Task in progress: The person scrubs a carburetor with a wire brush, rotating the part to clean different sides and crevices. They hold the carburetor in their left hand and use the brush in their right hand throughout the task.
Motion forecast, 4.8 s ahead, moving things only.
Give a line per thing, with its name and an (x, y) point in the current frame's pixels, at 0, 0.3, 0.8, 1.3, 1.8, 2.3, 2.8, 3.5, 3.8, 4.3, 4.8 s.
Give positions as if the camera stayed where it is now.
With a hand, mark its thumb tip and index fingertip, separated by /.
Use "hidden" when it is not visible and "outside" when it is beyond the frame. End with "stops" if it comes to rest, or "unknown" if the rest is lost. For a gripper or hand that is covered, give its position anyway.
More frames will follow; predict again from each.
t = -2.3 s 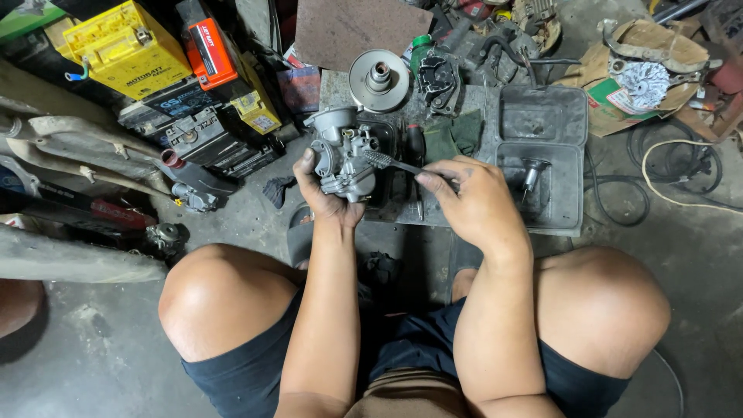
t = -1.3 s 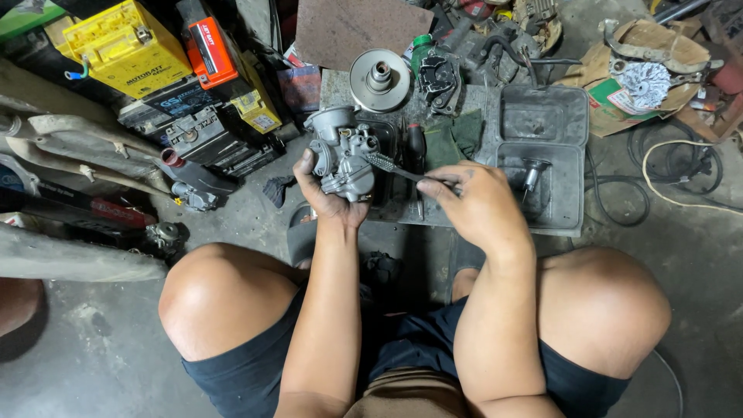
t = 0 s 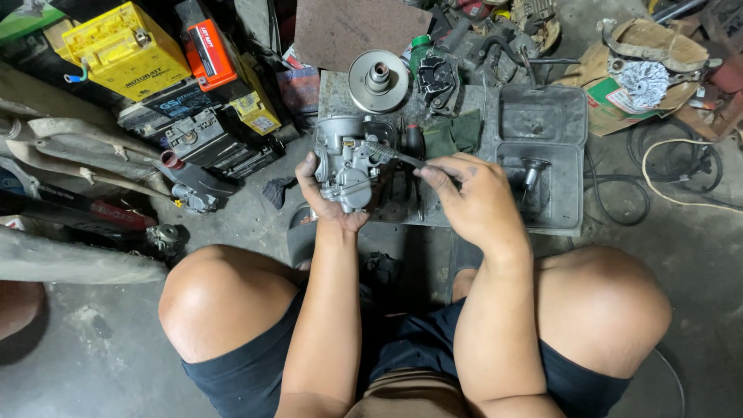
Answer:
silver metal carburetor: (347, 163) (353, 165) (362, 166) (379, 173) (377, 165) (369, 159) (375, 157) (374, 157) (376, 156) (389, 166) (373, 159)
dark-handled wire brush: (409, 160) (406, 160) (423, 154) (432, 176) (433, 176) (422, 166) (416, 172) (426, 182) (433, 168) (423, 165) (444, 151)
left hand: (307, 153)/(337, 137) (312, 150)/(344, 138) (326, 147)/(352, 148) (352, 153)/(365, 133) (353, 153)/(358, 131) (348, 150)/(341, 123) (373, 145)/(345, 117) (385, 158)/(351, 124) (387, 157)/(353, 121) (412, 176)/(382, 125) (367, 149)/(343, 118)
right hand: (426, 167)/(420, 173) (425, 170)/(420, 173) (434, 163)/(434, 155) (452, 179)/(450, 172) (454, 183)/(448, 180) (441, 177)/(435, 177) (439, 179)/(434, 175) (444, 188)/(442, 181) (451, 176)/(452, 174) (437, 173)/(437, 170) (459, 166)/(457, 165)

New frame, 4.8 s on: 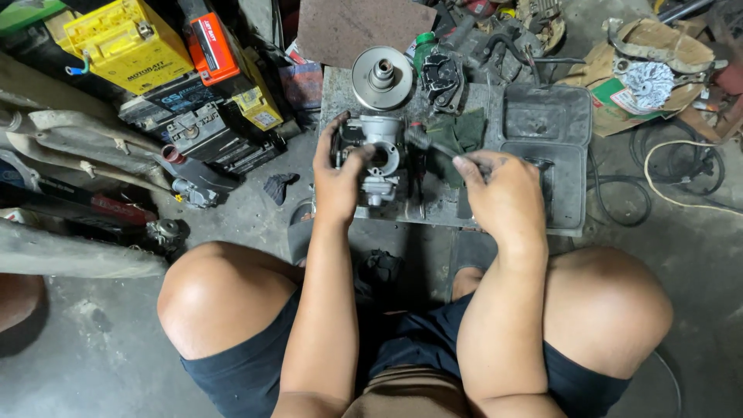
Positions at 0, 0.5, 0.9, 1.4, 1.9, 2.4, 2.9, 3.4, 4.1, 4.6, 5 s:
silver metal carburetor: (376, 158) (366, 165) (367, 166) (374, 171) (356, 168) (336, 158) (338, 154) (339, 153) (339, 154) (345, 154) (356, 155)
dark-handled wire brush: (447, 151) (441, 159) (438, 158) (423, 164) (429, 160) (412, 180) (404, 174) (402, 177) (397, 179) (403, 177) (406, 167)
left hand: (370, 148)/(347, 116) (336, 155)/(337, 136) (330, 153)/(350, 133) (340, 146)/(365, 150) (319, 145)/(363, 136) (298, 150)/(341, 125) (297, 154)/(349, 129) (299, 156)/(357, 131) (303, 159)/(359, 132) (305, 151)/(362, 129) (316, 139)/(351, 135)
right hand: (462, 166)/(460, 165) (450, 160)/(453, 158) (452, 171)/(451, 166) (436, 171)/(432, 164) (447, 171)/(442, 168) (430, 186)/(427, 183) (422, 182)/(419, 178) (421, 185)/(421, 182) (414, 187)/(413, 185) (417, 185)/(416, 183) (422, 176)/(422, 174)

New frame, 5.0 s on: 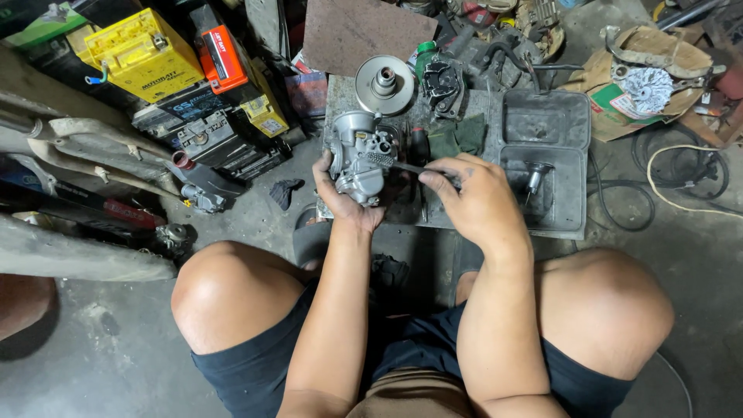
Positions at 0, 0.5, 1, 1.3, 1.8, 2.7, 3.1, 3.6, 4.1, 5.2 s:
silver metal carburetor: (360, 157) (355, 155) (356, 154) (356, 155) (359, 155) (363, 153) (369, 158) (370, 158) (367, 156) (377, 155)
dark-handled wire brush: (409, 168) (410, 174) (407, 175) (408, 174) (411, 173) (419, 173) (413, 184) (434, 175) stops
left hand: (321, 142)/(355, 138) (321, 149)/(342, 140) (324, 148)/(343, 138) (324, 148)/(344, 137) (326, 147)/(343, 138) (337, 150)/(332, 141) (364, 149)/(338, 125) (370, 150)/(338, 129) (384, 154)/(332, 127) (396, 161)/(353, 130)
right hand: (424, 177)/(424, 175) (428, 180)/(424, 177) (422, 182)/(421, 179) (426, 181)/(424, 178) (427, 179)/(426, 176) (433, 183)/(435, 175) (434, 199)/(435, 189) (452, 183)/(457, 179) (450, 188)/(455, 188) (440, 186)/(450, 181)

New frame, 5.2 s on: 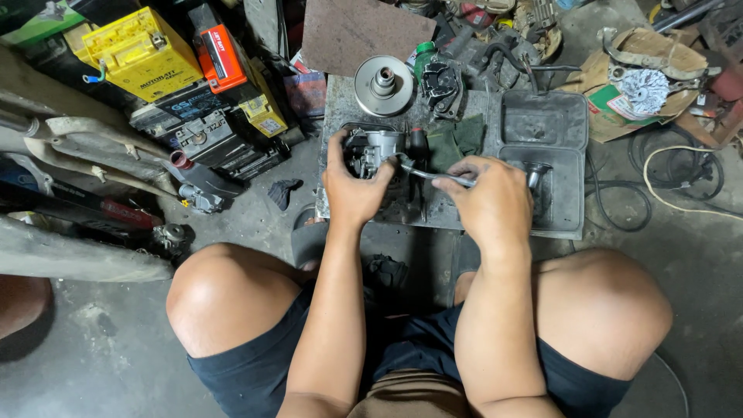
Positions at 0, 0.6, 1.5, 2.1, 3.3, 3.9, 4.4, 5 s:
silver metal carburetor: (376, 154) (383, 159) (381, 160) (350, 152) (343, 157) (353, 161) (372, 170) (376, 173)
dark-handled wire brush: (432, 176) (436, 179) (439, 174) (415, 180) (413, 150) (428, 143) (432, 156) (431, 159)
left hand: (395, 160)/(352, 129) (400, 169)/(364, 135) (394, 168)/(362, 139) (332, 139)/(312, 129) (297, 150)/(322, 133) (308, 147)/(338, 134) (325, 135)/(373, 148) (339, 136)/(381, 147)
right hand: (439, 185)/(449, 180) (443, 187)/(446, 178) (439, 180)/(450, 168) (419, 186)/(420, 183) (432, 161)/(423, 165) (455, 155)/(453, 154) (457, 158)/(455, 155) (453, 164)/(450, 162)

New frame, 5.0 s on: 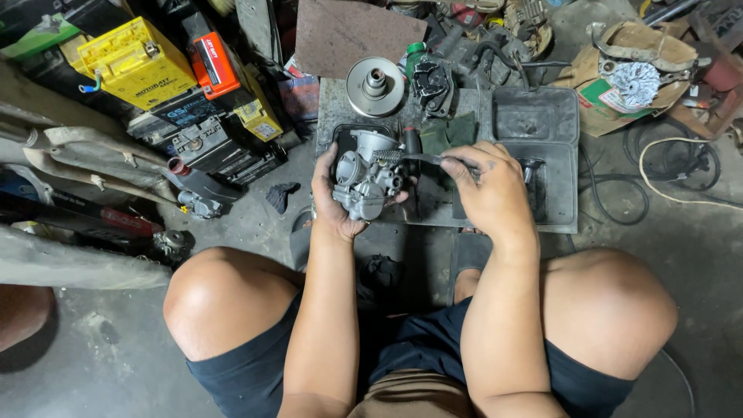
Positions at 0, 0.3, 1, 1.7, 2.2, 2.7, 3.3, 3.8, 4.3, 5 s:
silver metal carburetor: (368, 173) (364, 166) (349, 161) (349, 162) (365, 166) (370, 164) (372, 163) (362, 160) stops
dark-handled wire brush: (421, 158) (419, 159) (411, 154) (405, 165) (414, 177) (416, 165) (397, 169) (413, 168) (430, 151) (441, 146)
left hand: (330, 138)/(372, 147) (322, 134)/(360, 145) (315, 146)/(340, 140) (309, 142)/(338, 144) (334, 138)/(353, 143) (334, 140)/(337, 138) (337, 140)/(342, 136) (325, 141)/(329, 137) (335, 138)/(327, 138) (323, 141)/(328, 135)
right hand: (443, 162)/(441, 160) (441, 163)/(440, 159) (427, 162)/(430, 158) (429, 171)/(425, 171) (437, 179)/(435, 174) (435, 171)/(433, 168) (421, 172)/(419, 171) (437, 174)/(434, 170) (453, 160)/(457, 155) (427, 168)/(434, 163)

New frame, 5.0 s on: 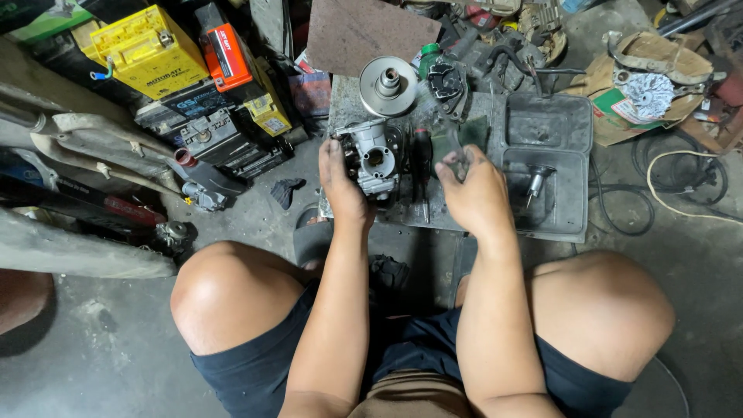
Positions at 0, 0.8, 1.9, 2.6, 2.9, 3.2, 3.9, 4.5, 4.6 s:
silver metal carburetor: (371, 157) (386, 152) (390, 154) (391, 165) (393, 165) (361, 148) (334, 144) (344, 146) (344, 146)
dark-handled wire brush: (455, 149) (386, 166) (430, 134) (417, 134) (421, 131) (433, 152) (404, 178) (414, 154) (412, 153)
left hand: (337, 138)/(342, 132) (368, 159)/(358, 144) (364, 142)/(383, 137) (397, 163)/(370, 149) (401, 155)/(370, 144) (359, 132)/(327, 141) (326, 122)/(299, 145) (344, 132)/(309, 151) (345, 134)/(310, 152)
right hand: (440, 170)/(446, 165) (394, 175)/(414, 154) (409, 150)/(422, 137) (408, 162)/(409, 147) (415, 156)/(421, 142) (432, 168)/(441, 164) (421, 184)/(421, 179) (442, 168)/(441, 168) (442, 167)/(439, 167)

